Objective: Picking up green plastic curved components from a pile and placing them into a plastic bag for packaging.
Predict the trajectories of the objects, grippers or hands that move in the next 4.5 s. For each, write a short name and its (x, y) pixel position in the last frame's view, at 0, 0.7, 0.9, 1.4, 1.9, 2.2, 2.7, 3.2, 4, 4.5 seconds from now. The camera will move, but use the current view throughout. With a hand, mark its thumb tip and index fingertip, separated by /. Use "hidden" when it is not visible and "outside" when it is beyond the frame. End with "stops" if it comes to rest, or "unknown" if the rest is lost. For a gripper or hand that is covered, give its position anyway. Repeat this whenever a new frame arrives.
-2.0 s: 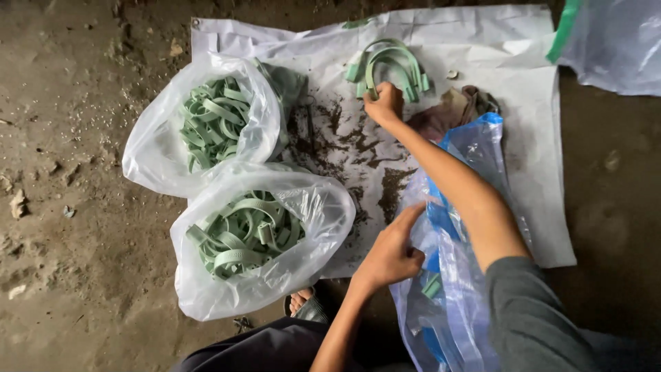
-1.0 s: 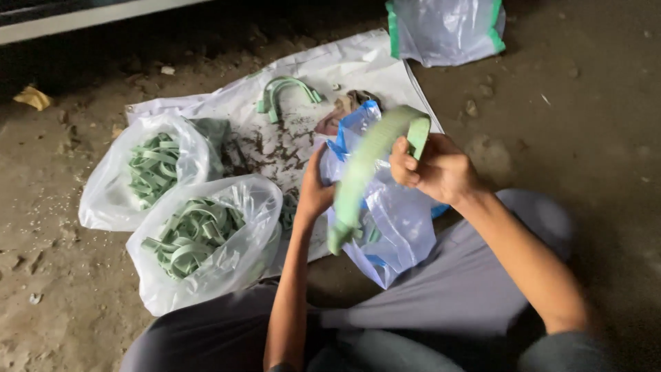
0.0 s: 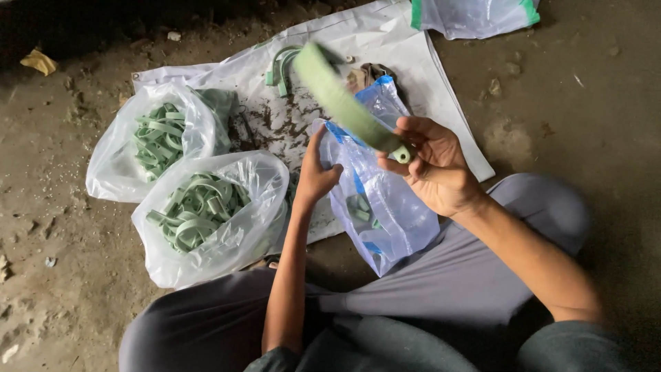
green curved plastic handle: (339, 98) (373, 159) (363, 199) (374, 194) hidden hidden hidden hidden hidden hidden
green curved plastic handle: (288, 58) (288, 58) (288, 58) (288, 58) (288, 58) (288, 58) (289, 47) (298, 77) (343, 31) (452, 213)
clear plastic bag with blue trim: (380, 191) (379, 186) (375, 166) (387, 166) (380, 175) (367, 169) (358, 162) (374, 196) (383, 177) (382, 174)
left hand: (338, 172)/(326, 126) (331, 158)/(316, 119) (322, 153)/(317, 113) (345, 159)/(347, 108) (343, 170)/(342, 128) (337, 166)/(339, 130) (329, 161)/(327, 130) (351, 164)/(349, 130) (340, 171)/(338, 132) (341, 166)/(339, 130)
right hand: (410, 163)/(401, 125) (442, 193)/(408, 176) (422, 211)/(397, 200) (396, 204)/(392, 195) (371, 165)/(364, 177) (293, 90)/(306, 91) (296, 82)/(303, 86) (329, 173)/(331, 164) (435, 130)/(402, 129) (429, 189)/(422, 186)

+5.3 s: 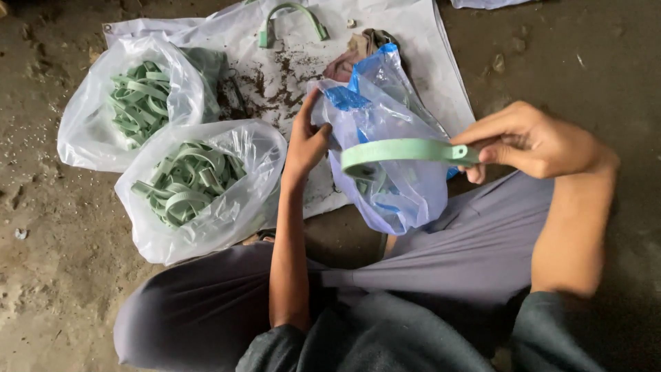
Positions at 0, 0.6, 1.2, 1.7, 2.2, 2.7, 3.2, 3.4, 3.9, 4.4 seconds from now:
green curved plastic handle: (398, 150) (393, 152) (378, 155) outside (368, 41) (375, 57) (335, 129) (373, 146) (370, 170) hidden
clear plastic bag with blue trim: (389, 139) (410, 144) (393, 138) (397, 155) (392, 165) (392, 165) (397, 160) (399, 159) (390, 150) (373, 90)
left hand: (326, 128)/(319, 86) (370, 132)/(381, 83) (335, 126)/(332, 84) (339, 127)/(337, 85) (337, 130)/(335, 88) (338, 130)/(335, 88) (343, 130)/(339, 96) (336, 134)/(339, 89) (346, 134)/(345, 87) (326, 127)/(324, 98)
right hand: (474, 160)/(445, 150) (404, 181)/(414, 175) (386, 156)/(385, 142) (407, 15)/(392, 25) (362, 29)/(366, 49) (359, 38)/(348, 39) (390, 65)/(393, 80) (399, 141)/(399, 133) (373, 86)/(373, 94) (261, 31)/(283, 23)

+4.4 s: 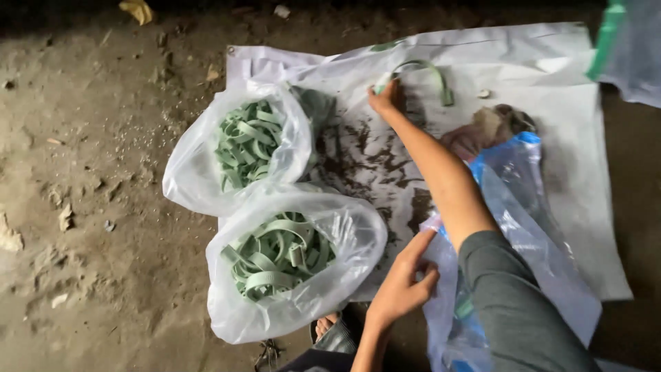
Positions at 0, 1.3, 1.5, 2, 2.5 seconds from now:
green curved plastic handle: (415, 64) outside outside outside (570, 349)
clear plastic bag with blue trim: (511, 253) (527, 338) (536, 350) (526, 357) (532, 352)
left hand: (432, 272)/(438, 232) (472, 297)/(477, 245) (476, 309)/(481, 254) (467, 314)/(474, 261) (466, 303)/(470, 256)
right hand: (367, 88)/(393, 83) outside outside outside outside/(607, 310)

